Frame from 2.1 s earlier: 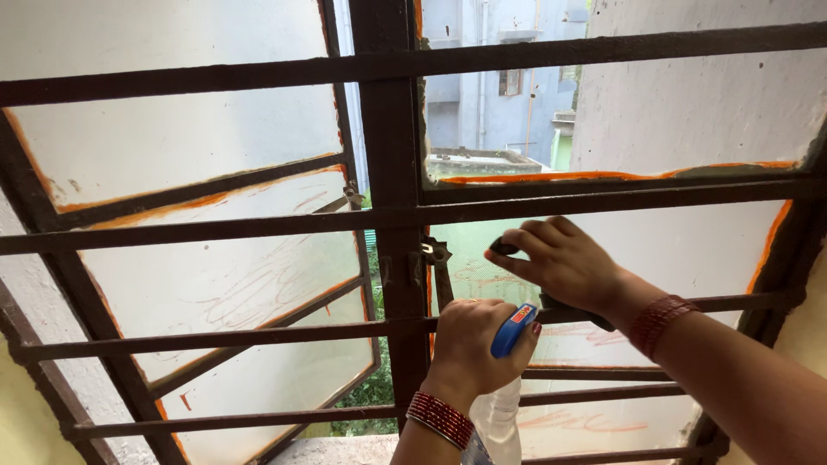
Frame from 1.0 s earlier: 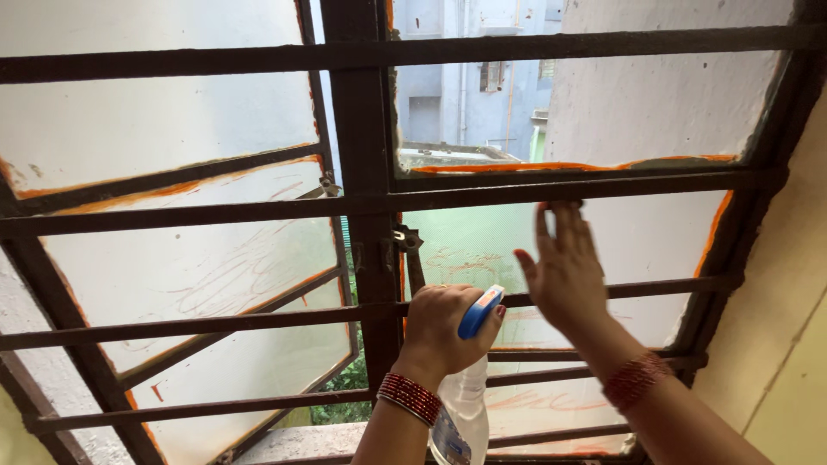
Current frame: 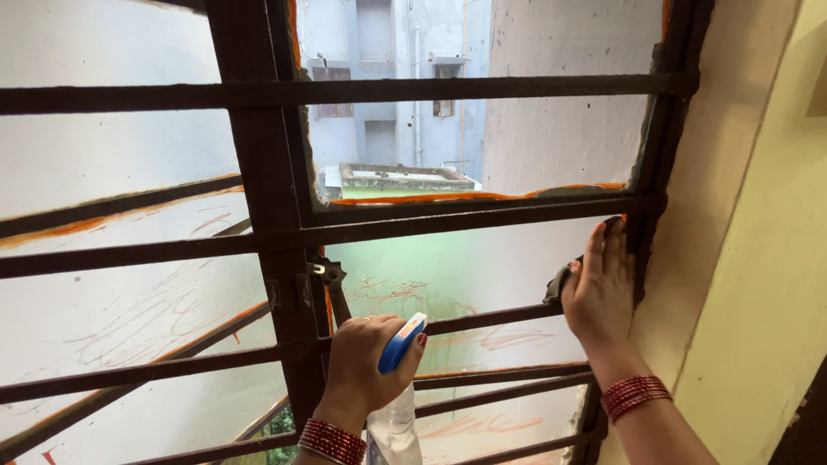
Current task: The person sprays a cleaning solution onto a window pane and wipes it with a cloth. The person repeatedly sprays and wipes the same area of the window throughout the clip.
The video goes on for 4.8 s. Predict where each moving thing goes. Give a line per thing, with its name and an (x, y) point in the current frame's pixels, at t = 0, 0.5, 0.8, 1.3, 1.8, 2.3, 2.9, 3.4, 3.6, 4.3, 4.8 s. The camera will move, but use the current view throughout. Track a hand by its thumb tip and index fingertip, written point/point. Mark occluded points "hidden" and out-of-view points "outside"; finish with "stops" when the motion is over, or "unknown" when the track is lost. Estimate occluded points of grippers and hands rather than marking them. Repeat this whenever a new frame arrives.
clear spray bottle with blue trigger head: (393, 413) (389, 414) (391, 419) (392, 414) (390, 415) (392, 414) (376, 388) (346, 416) (346, 420) (362, 428) (366, 432)
dark green cloth: (561, 283) (524, 290) (531, 284) (550, 288) (570, 291) (531, 270) stops
left hand: (422, 337)/(413, 343) (421, 334)/(409, 344) (422, 334)/(410, 344) (422, 334)/(412, 342) (422, 334)/(410, 345) (422, 338)/(410, 343) (365, 304)/(381, 313) (342, 318)/(354, 333) (350, 322)/(355, 341) (377, 327)/(378, 343) (378, 332)/(380, 338)
right hand: (578, 261)/(604, 221) (429, 280)/(440, 234) (438, 296)/(436, 250) (566, 263)/(592, 221) (499, 272)/(501, 232) (446, 287)/(438, 246) (453, 282)/(438, 247) (455, 280)/(439, 249) stops

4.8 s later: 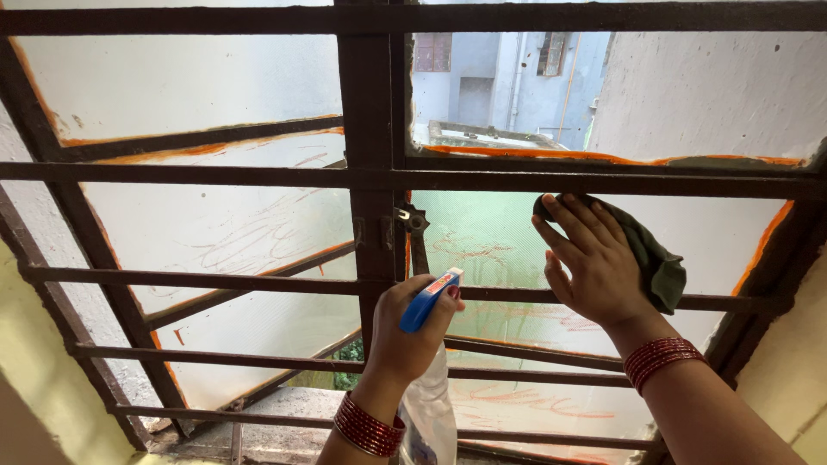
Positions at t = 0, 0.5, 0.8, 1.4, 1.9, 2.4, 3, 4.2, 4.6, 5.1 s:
dark green cloth: (645, 254) (643, 252) (650, 263) (633, 269) (631, 272) (633, 272) (632, 275) (635, 292) (639, 293) (640, 315)
left hand: (453, 291)/(454, 298) (482, 310)/(482, 301) (479, 312)/(481, 306) (486, 312)/(483, 312) (487, 313)/(487, 302) (487, 305)/(484, 292) (486, 308)/(480, 289) (485, 302)/(479, 287) stops
right hand: (550, 249)/(534, 216) (555, 250)/(530, 228) (552, 239)/(539, 232) (519, 228)/(521, 228) (525, 233)/(527, 226) (527, 235)/(526, 234) (521, 246)/(524, 249) (523, 250)/(525, 253) (533, 244)/(533, 244) (670, 216)/(676, 201)

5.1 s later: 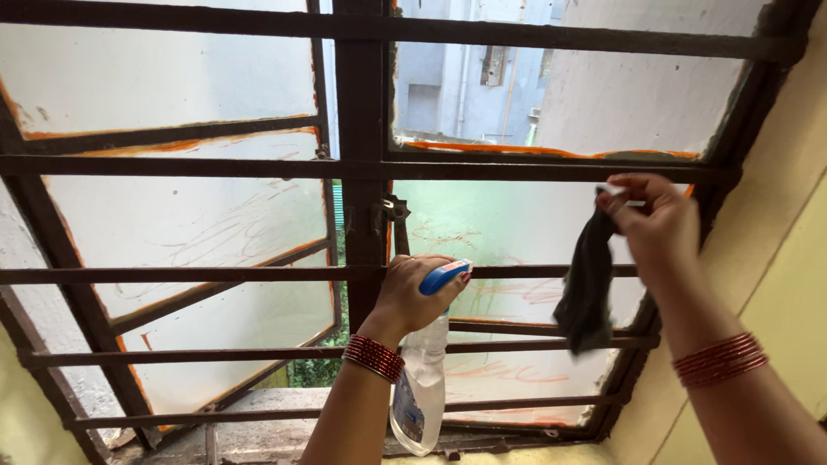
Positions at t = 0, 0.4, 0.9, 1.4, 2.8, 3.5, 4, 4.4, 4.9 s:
clear spray bottle with blue trigger head: (423, 359) (426, 357) (426, 352) (428, 348) stops
dark green cloth: (588, 280) (561, 277) (563, 306) (567, 308) (579, 314) (591, 320) (576, 262) (535, 295) (554, 302)
right hand: (606, 199)/(609, 188) (602, 222)/(602, 209) (576, 257)/(580, 233) (572, 258)/(592, 262) (588, 269)/(596, 253) (597, 265)/(625, 280) (591, 200)/(585, 203) (511, 230)/(503, 219) (498, 249)/(491, 241)

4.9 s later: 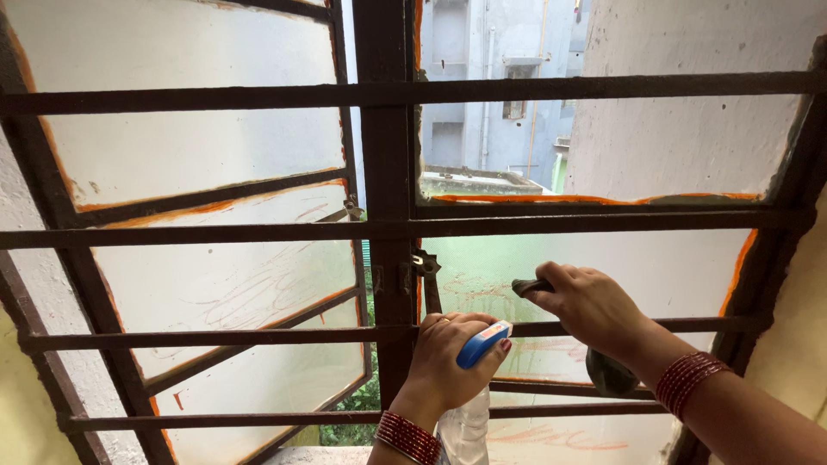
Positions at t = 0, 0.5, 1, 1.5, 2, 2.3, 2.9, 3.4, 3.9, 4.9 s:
dark green cloth: (606, 362) (608, 360) (616, 365) (612, 368) (597, 369) (606, 367) (565, 367) (617, 365) (604, 366) (584, 359)
right hand: (538, 302)/(529, 292) (536, 290)/(517, 279) (554, 303)/(541, 295) (564, 305)/(550, 298) (542, 289)/(527, 278) (607, 294)/(595, 288) (560, 284)/(548, 273) (616, 287)/(613, 287) (560, 285)/(547, 279) (546, 293)/(523, 285)

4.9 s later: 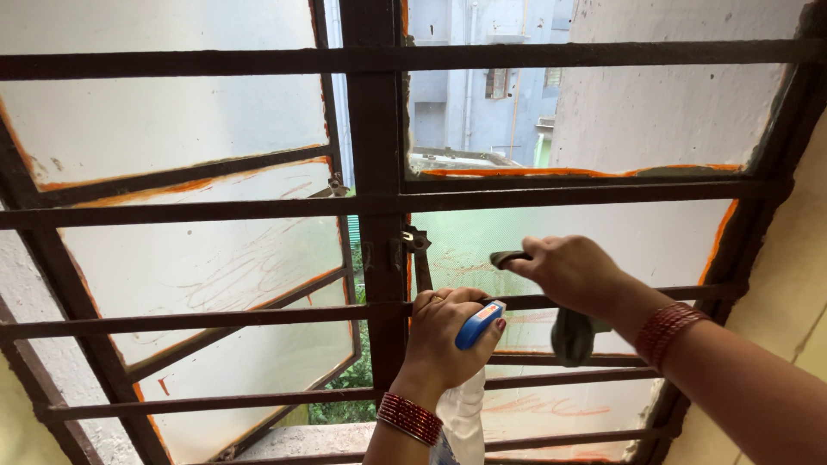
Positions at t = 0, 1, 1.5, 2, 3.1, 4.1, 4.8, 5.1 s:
dark green cloth: (571, 332) (553, 333) (558, 340) (526, 338) (524, 339) (514, 321) (436, 218) (428, 221)
right hand: (534, 268)/(511, 261) (501, 261)/(485, 254) (517, 269)/(499, 260) (490, 267)/(475, 259) (468, 273)/(453, 260) (466, 224)/(425, 200) (458, 237)/(420, 205) (453, 242)/(421, 216)

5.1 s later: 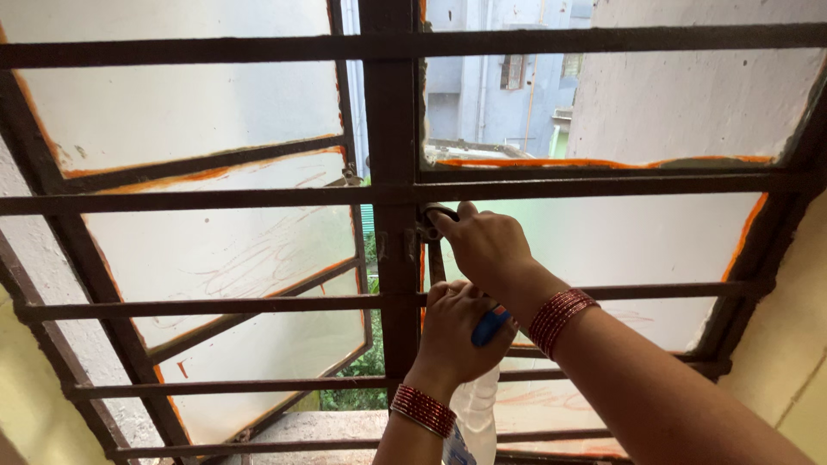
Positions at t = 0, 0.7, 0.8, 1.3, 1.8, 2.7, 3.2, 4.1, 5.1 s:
clear spray bottle with blue trigger head: (474, 395) (477, 393) (477, 394) (479, 391) (478, 392) (473, 390) (474, 387) (453, 352) (446, 358)
dark green cloth: (441, 212) (442, 212) (443, 213) (443, 213) (442, 216) (439, 216) (511, 274) (524, 281) (520, 285)
left hand: (514, 323)/(505, 308) (516, 323)/(502, 311) (517, 325)/(504, 316) (520, 326)/(510, 318) (519, 327)/(505, 311) (513, 325)/(504, 314) (516, 323)/(501, 315) (429, 241)/(432, 245) (427, 250)/(422, 274)
right hand: (465, 234)/(434, 207) (466, 234)/(435, 207) (468, 227)/(433, 202) (465, 230)/(438, 208) (468, 241)/(437, 214) (470, 220)/(438, 194) (518, 246)/(503, 224) (539, 246)/(534, 231) (533, 248)/(529, 235)

